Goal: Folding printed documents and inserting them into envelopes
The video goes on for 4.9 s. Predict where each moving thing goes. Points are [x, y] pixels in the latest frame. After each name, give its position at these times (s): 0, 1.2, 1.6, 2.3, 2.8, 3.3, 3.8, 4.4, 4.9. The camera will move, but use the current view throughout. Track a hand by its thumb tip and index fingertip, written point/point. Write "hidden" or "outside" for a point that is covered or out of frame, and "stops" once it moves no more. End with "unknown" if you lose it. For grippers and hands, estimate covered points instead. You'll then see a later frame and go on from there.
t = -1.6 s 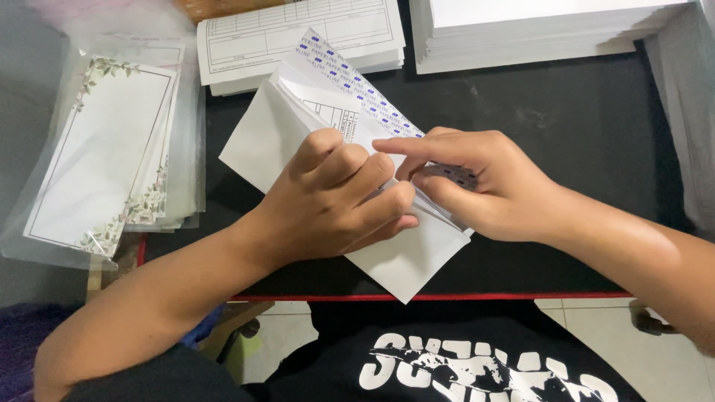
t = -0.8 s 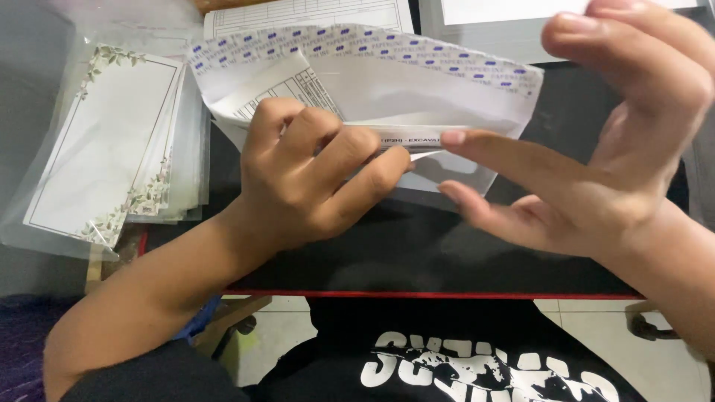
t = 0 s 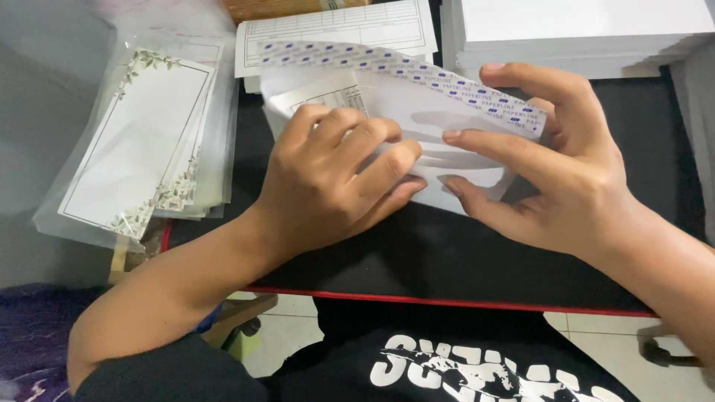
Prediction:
white envelope: [400, 132] [386, 119] [401, 123] [422, 181] [418, 175] [424, 173] [428, 129] [409, 93] [435, 76]
folded printed form: [346, 109] [353, 144] [385, 152] [390, 199] [397, 198] [404, 193] hidden hidden hidden
left hand: [426, 175]/[404, 148] [321, 140]/[313, 170] [344, 163]/[339, 205] [324, 215]/[344, 200] [324, 212]/[342, 224] [333, 220]/[367, 179] [383, 164]/[366, 174] [384, 137]/[368, 151] [332, 100]/outside
right hand: [451, 174]/[456, 143] [454, 163]/[468, 160] [419, 216]/[443, 217] [457, 216]/[406, 194] [457, 205]/[411, 189] [461, 201]/[417, 189] [456, 169]/[465, 158] [477, 133]/[587, 12] [559, 71]/[573, 46]

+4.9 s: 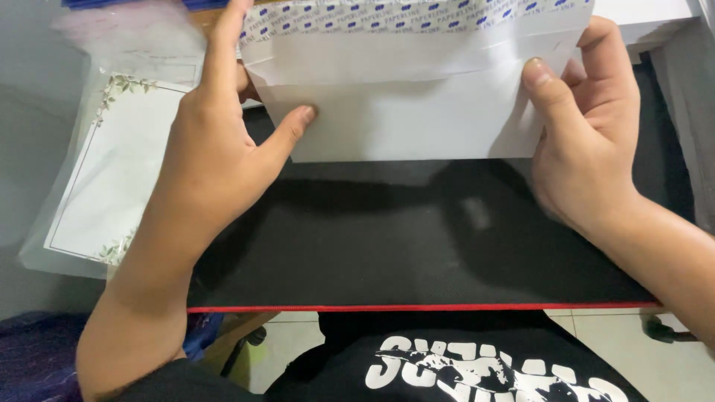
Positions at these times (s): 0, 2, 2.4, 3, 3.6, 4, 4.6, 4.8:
white envelope: [411, 84] [573, 15] [566, 7] outside outside outside [549, 14] [550, 13]
left hand: [310, 114]/outside [536, 48]/outside unknown
right hand: [535, 70]/[548, 44] [421, 231]/[405, 209] [421, 234]/[404, 211] [423, 248]/[406, 228] [424, 249]/[407, 226] stops

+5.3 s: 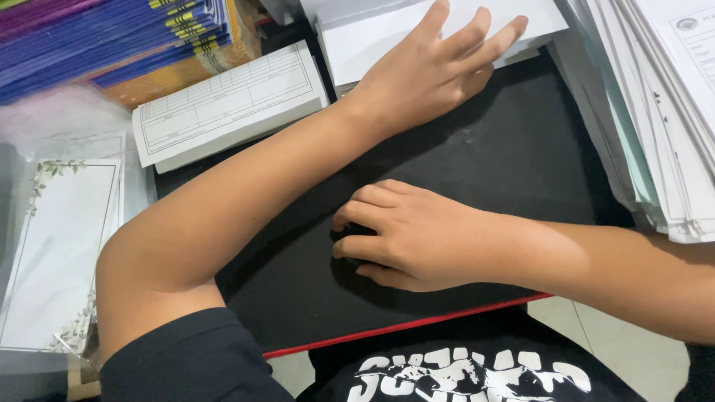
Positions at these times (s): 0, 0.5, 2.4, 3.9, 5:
white envelope: [441, 28] [436, 24] hidden [428, 16] [428, 16]
left hand: [470, 63]/[485, 48] [476, 58]/[479, 53] [428, 30]/outside [390, 100]/[399, 49] [214, 123]/[203, 140]
right hand: [357, 270]/[342, 253] [357, 271]/[342, 253] [389, 161]/[416, 90] [346, 294]/[380, 279] [475, 224]/[480, 169]

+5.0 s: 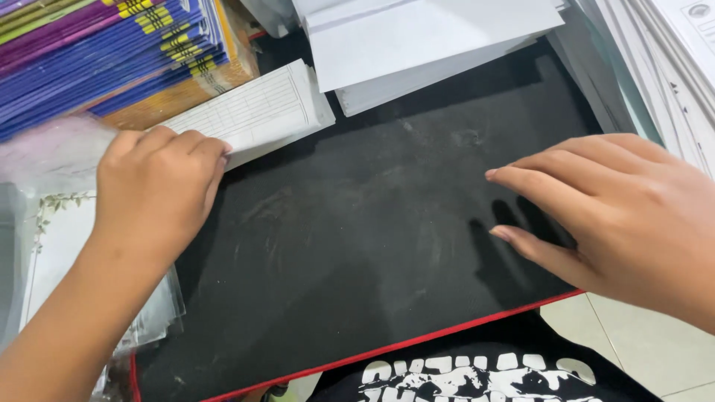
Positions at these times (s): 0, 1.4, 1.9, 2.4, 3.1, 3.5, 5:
folded printed form: [229, 121] [335, 244] [338, 239] [369, 207] [385, 163] [391, 105] [373, 126]
white envelope: hidden hidden hidden [350, 95] [353, 258] [348, 255] [347, 249]
right hand: [498, 234]/[499, 178] [387, 276]/[349, 222] [392, 275]/[351, 218] [418, 259]/[366, 168] [429, 222]/[404, 120] [417, 197]/[447, 44] [442, 146]/[418, 110]

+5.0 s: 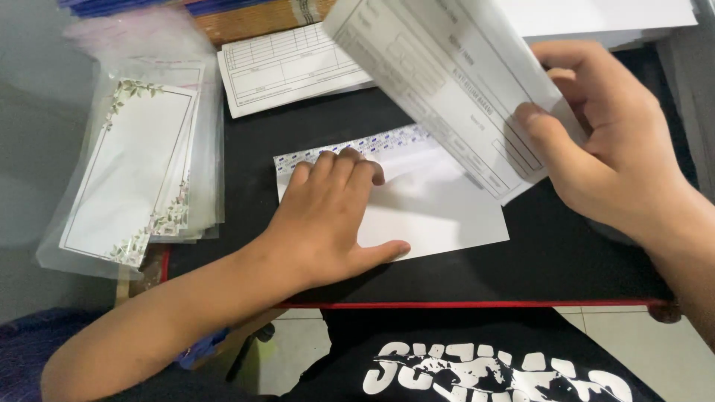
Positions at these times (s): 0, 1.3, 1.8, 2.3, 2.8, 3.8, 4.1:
folded printed form: [458, 84] [420, 124] [428, 146] [414, 153] [400, 140] hidden hidden
white envelope: [393, 201] [385, 198] [389, 198] [385, 199] [387, 176] [387, 177] [385, 163]
left hand: [401, 244]/[374, 178] [372, 168]/[371, 166] [370, 172]/[383, 166] [377, 173]/[384, 170] [386, 171]/[384, 160] [385, 171]/[385, 165] [369, 163]/[367, 156]
right hand: [536, 110]/[523, 69] [482, 161]/[461, 84] [475, 172]/[456, 88] [449, 184]/[429, 106] [447, 179]/[422, 138] [465, 178]/[421, 174] [471, 184]/[441, 149]

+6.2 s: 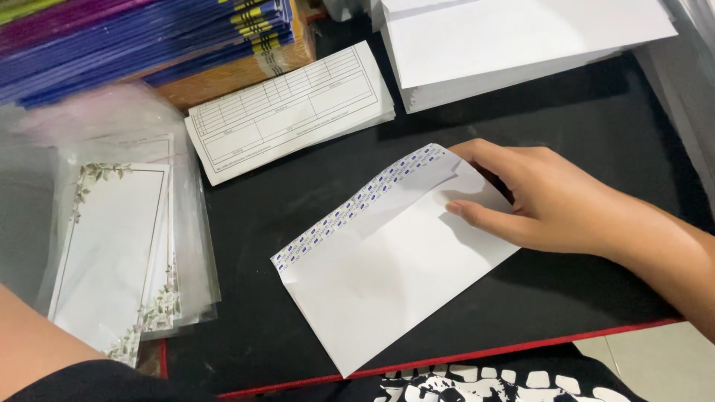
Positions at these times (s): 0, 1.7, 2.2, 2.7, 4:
white envelope: [393, 259] [390, 258] [392, 258] [400, 228] [428, 214]
right hand: [458, 210]/[440, 165] [458, 211]/[441, 166] [460, 199]/[442, 167] [493, 170]/[489, 133] [516, 153]/[496, 127]

